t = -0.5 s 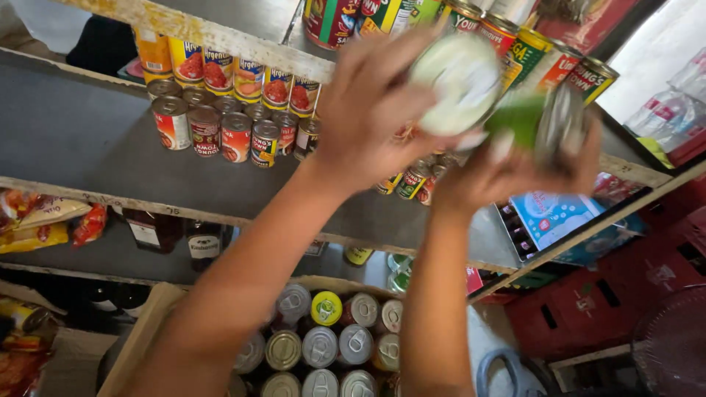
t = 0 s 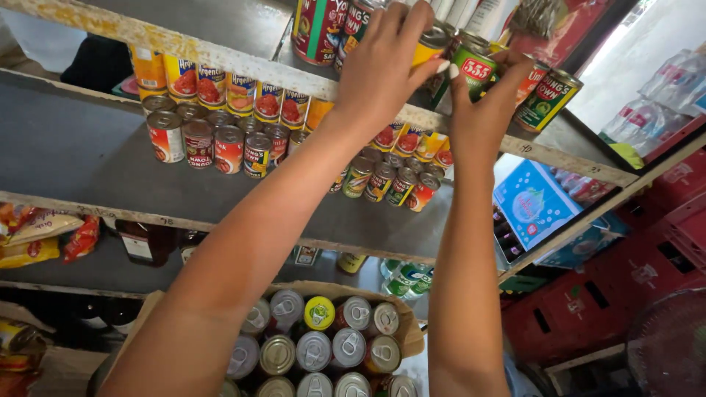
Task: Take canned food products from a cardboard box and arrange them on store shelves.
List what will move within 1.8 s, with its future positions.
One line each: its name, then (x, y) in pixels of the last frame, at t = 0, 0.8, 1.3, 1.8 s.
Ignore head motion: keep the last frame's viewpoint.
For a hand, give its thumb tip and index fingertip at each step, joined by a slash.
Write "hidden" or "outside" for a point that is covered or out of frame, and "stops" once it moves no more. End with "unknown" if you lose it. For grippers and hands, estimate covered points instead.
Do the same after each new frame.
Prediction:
yellow and red labeled can: (426, 53) (420, 46) (411, 55) (392, 84)
green 555 sardine can: (467, 77) (446, 58) (444, 64) (424, 87)
left hand: (440, 62)/(428, 13) (416, 83)/(409, 55) (424, 110)/(418, 73) (371, 124)/(375, 102)
right hand: (457, 75)/(502, 58) (445, 77)/(448, 76) (449, 83)/(457, 63) (463, 140)/(481, 122)

